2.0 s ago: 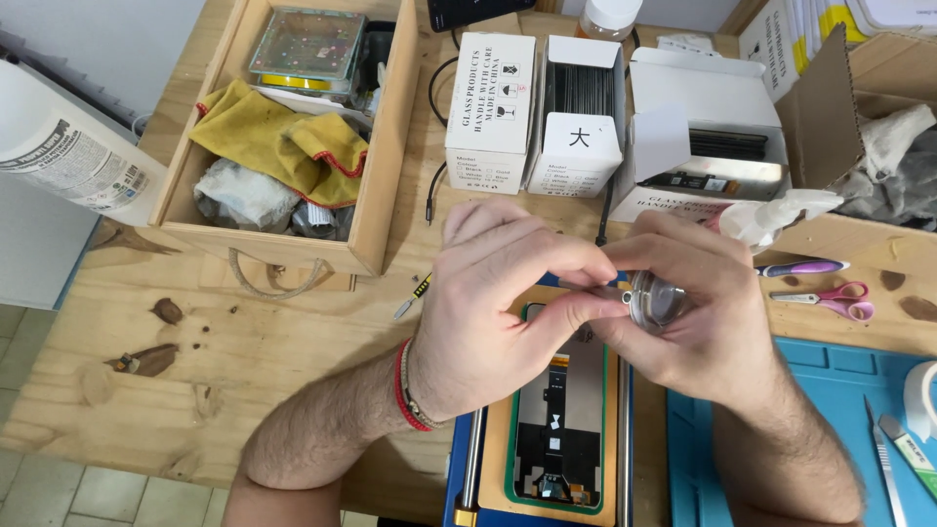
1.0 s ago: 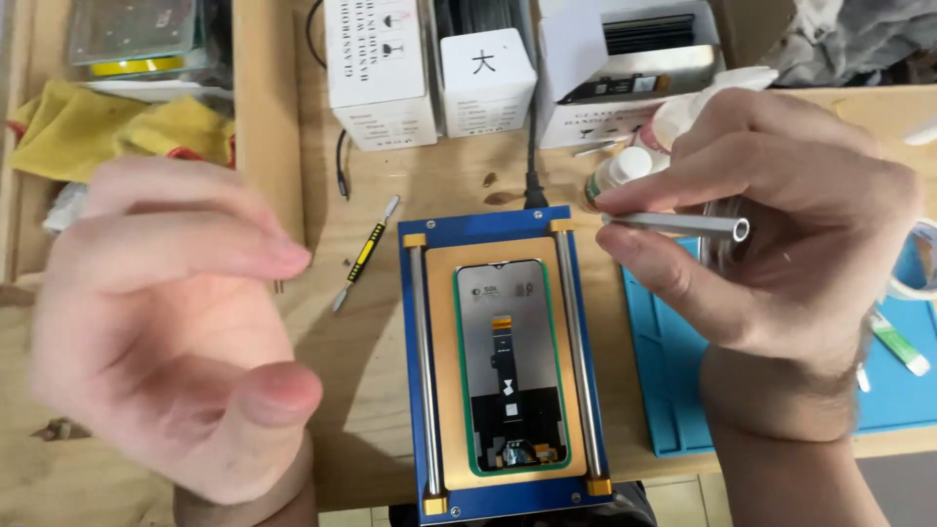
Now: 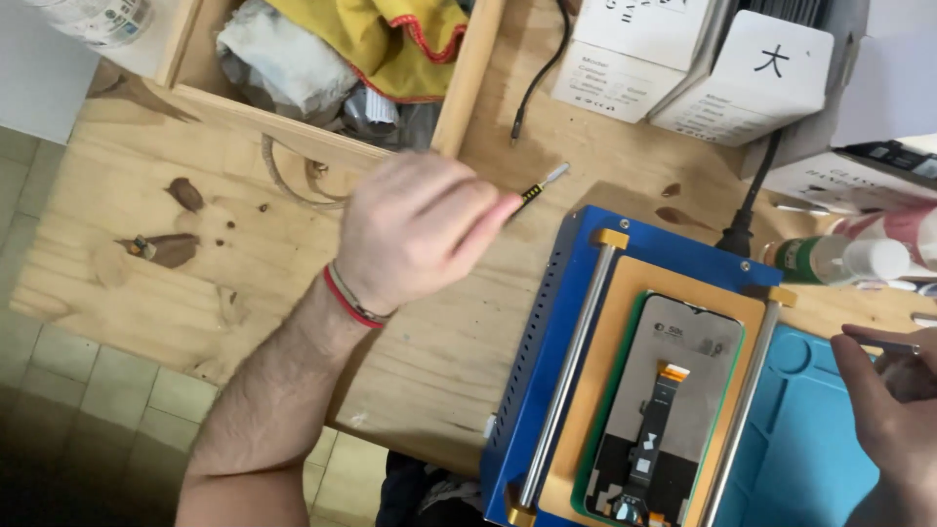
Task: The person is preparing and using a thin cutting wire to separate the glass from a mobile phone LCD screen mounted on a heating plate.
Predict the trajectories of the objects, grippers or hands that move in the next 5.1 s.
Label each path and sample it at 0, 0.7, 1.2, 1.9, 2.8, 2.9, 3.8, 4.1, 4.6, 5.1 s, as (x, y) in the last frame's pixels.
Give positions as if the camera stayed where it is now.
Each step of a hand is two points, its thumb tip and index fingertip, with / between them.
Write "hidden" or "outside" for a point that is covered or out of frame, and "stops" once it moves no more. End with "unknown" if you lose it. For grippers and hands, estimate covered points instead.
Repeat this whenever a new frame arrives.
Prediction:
clear round spool of cutting wire: (905, 373) (866, 411) (882, 447) (866, 460) (913, 488) (913, 488) outside (932, 497) outside outside
small metal wire handle rod: (883, 346) (836, 384) (844, 424) (824, 433) (889, 465) (886, 465) (926, 488) (913, 486) outside hidden
left hand: (518, 199)/(497, 201) (484, 225)/(496, 202) (491, 222)/(486, 212) outside (912, 451)/outside (906, 451)/outside outside outside outside outside
right hand: (836, 338)/(850, 329) (797, 388)/(796, 381) (807, 435)/(806, 422) (798, 437)/(810, 424) (850, 466)/(851, 453) (850, 470)/(848, 453) (884, 499)/(872, 493) (876, 497)/(854, 480) (898, 508)/(888, 503) (910, 496)/(884, 484)

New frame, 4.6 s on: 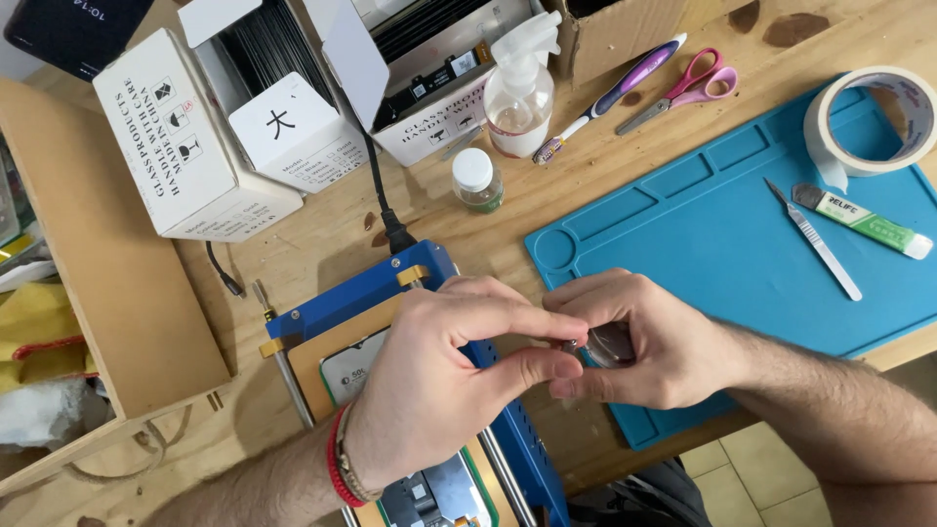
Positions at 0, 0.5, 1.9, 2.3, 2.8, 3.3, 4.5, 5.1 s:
left hand: (580, 363)/(587, 325) (573, 343)/(577, 330) (582, 330)/(589, 325) (585, 332)/(585, 331) (573, 327)/(574, 328) (566, 328)/(568, 317) (568, 319)/(577, 318) (577, 332)/(577, 327)
right hand: (545, 396)/(559, 387) (552, 376)/(556, 368) (564, 384)/(559, 367) (566, 377)/(565, 363) (554, 369)/(569, 363) (561, 395)/(550, 349) (550, 352)/(577, 340) (564, 357)/(601, 344)

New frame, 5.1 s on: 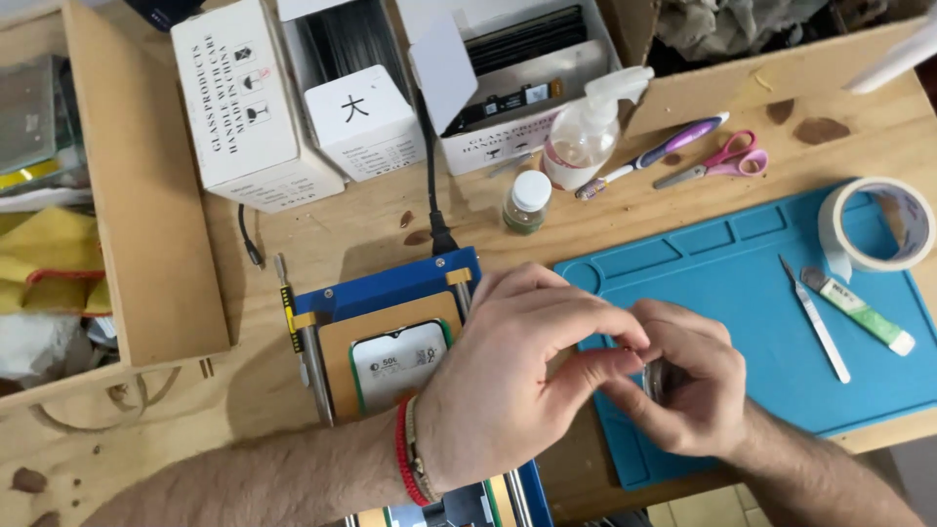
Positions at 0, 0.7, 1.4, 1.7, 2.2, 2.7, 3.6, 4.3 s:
clear round spool of cutting wire: (654, 381) hidden hidden (650, 367) (656, 380) (613, 373) (298, 357) hidden
small metal wire handle rod: hidden hidden hidden (614, 349) (629, 378) (584, 359) (256, 329) (308, 365)
left hand: (640, 354)/(642, 349) (634, 391)/(634, 385) (642, 374)/(655, 361) (619, 336)/(632, 332) (643, 354)/(654, 358) (608, 375)/(575, 365) (302, 352)/(248, 357) (275, 340)/(287, 388)
right hand: (609, 378)/(639, 373) (600, 396)/(616, 387) (606, 393)/(633, 388) (591, 368)/(623, 375) (607, 405)/(599, 390) (628, 413)/(583, 350) (325, 404)/(325, 325) (306, 404)/(325, 377)

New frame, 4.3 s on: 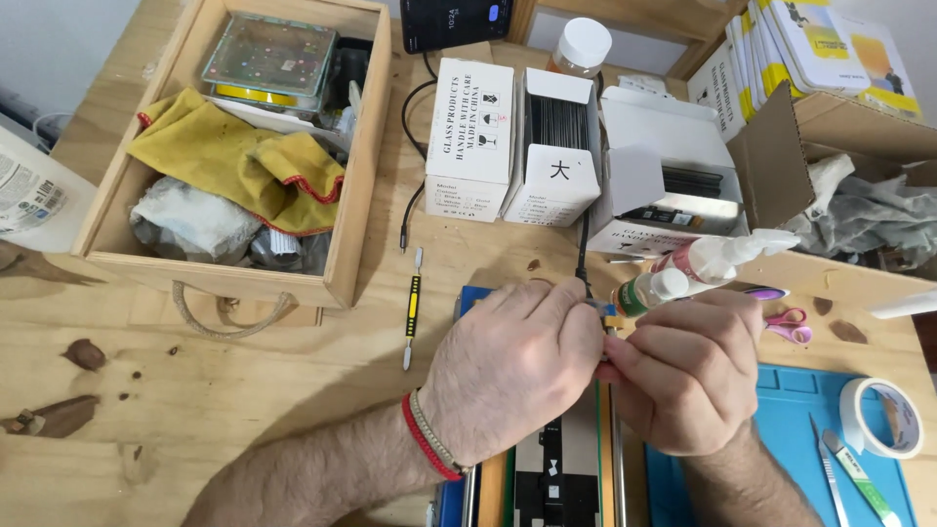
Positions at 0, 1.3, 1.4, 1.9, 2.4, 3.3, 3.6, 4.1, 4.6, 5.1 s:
clear round spool of cutting wire: hidden hidden hidden hidden (587, 321) (592, 346) (587, 359) (576, 338) (594, 384) (598, 412)
small metal wire handle rod: (606, 334) (595, 347) (594, 347) (588, 348) (582, 350) (575, 329) (569, 308) (571, 306) (568, 302) (604, 367)
left hand: (575, 307)/(566, 346) (551, 296)/(559, 327) (560, 290)/(554, 328) (565, 297)/(561, 329) (578, 329)/(558, 344) (570, 338)/(583, 335) (557, 338)/(559, 321) (553, 325)/(555, 300) (594, 372)/(568, 332) (606, 405)/(585, 362)
right hand: (603, 360)/(614, 347) (602, 363)/(602, 330) (579, 374)/(606, 325) (599, 350)/(592, 338) (593, 345)/(593, 339) (588, 362)/(597, 305) (569, 358)/(594, 302) (589, 355)/(586, 350) (624, 323)/(614, 295) (603, 371)/(614, 357)

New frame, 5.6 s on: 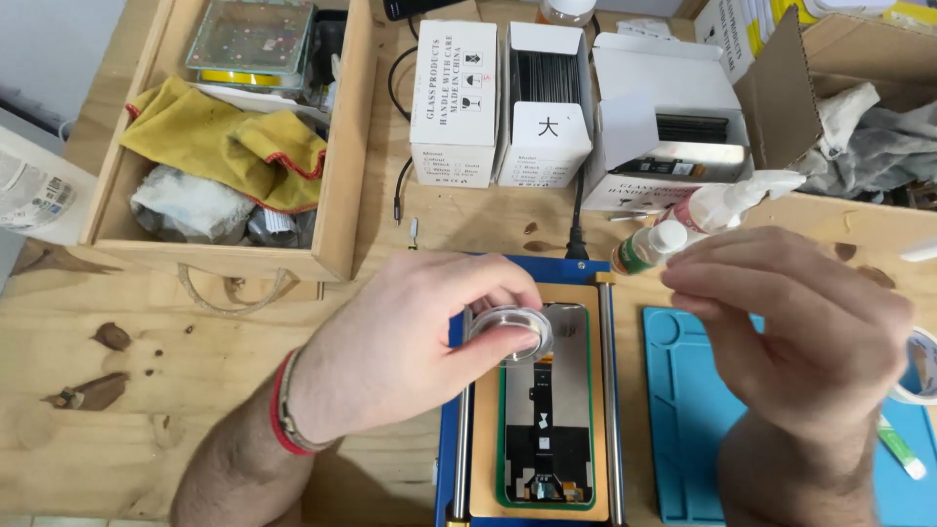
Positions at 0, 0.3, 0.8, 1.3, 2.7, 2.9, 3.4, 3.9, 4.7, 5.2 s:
clear round spool of cutting wire: (509, 334) (459, 333) (408, 314) (393, 307) (404, 310) (404, 309) (405, 312) (399, 319) stops
small metal wire handle rod: (670, 325) (725, 328) (704, 338) (691, 344) hidden hidden hidden hidden hidden hidden
left hand: (534, 330)/(532, 317) (489, 353)/(490, 311) (451, 317)/(439, 314) (442, 309)/(426, 303) (451, 304)/(431, 314) (450, 303)/(430, 314) (449, 303)/(431, 319) (444, 312)/(424, 326) (441, 318)/(421, 327) (447, 317)/(428, 327)
right hand: (674, 277)/(680, 279) (743, 302)/(731, 308) (655, 322)/(653, 323) (706, 328)/(696, 334) (715, 352)/(711, 347) (715, 355)/(710, 350) (671, 335)/(674, 340) (668, 349)/(672, 352) (661, 349)/(667, 356) (657, 354)/(658, 356)

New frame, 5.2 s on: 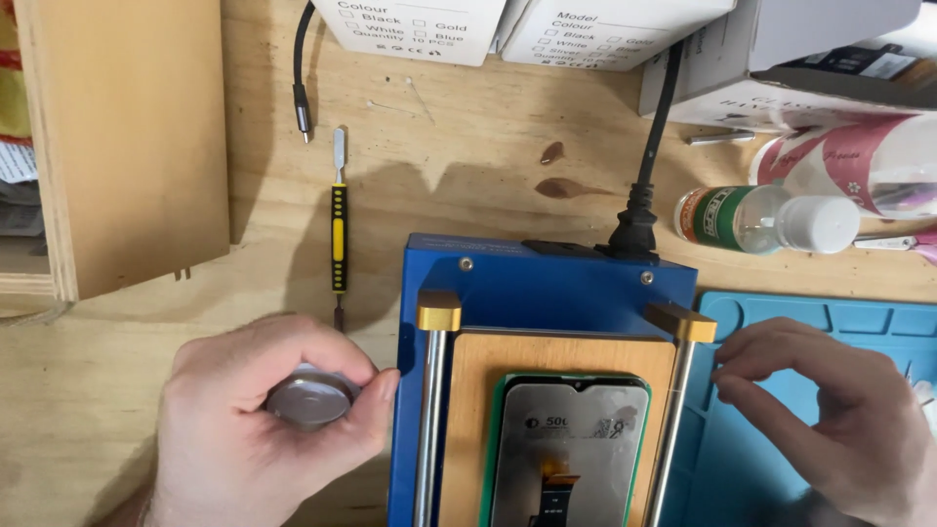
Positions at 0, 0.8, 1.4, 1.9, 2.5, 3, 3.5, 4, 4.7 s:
left hand: (399, 376)/(364, 397) (399, 378)/(364, 402) (395, 378)/(364, 395) (398, 383)/(363, 398) (403, 387)/(359, 408) (402, 389)/(363, 406) (386, 383)/(353, 398) (383, 395)/(346, 414) (390, 387)/(355, 402)
right hand: (723, 386)/(724, 387) (718, 386)/(718, 389) (708, 383)/(708, 397) (711, 386)/(707, 394) (709, 392)/(696, 393) (703, 398)/(702, 408) (706, 403)/(707, 415) (712, 409)/(702, 411) (722, 393)/(716, 400)

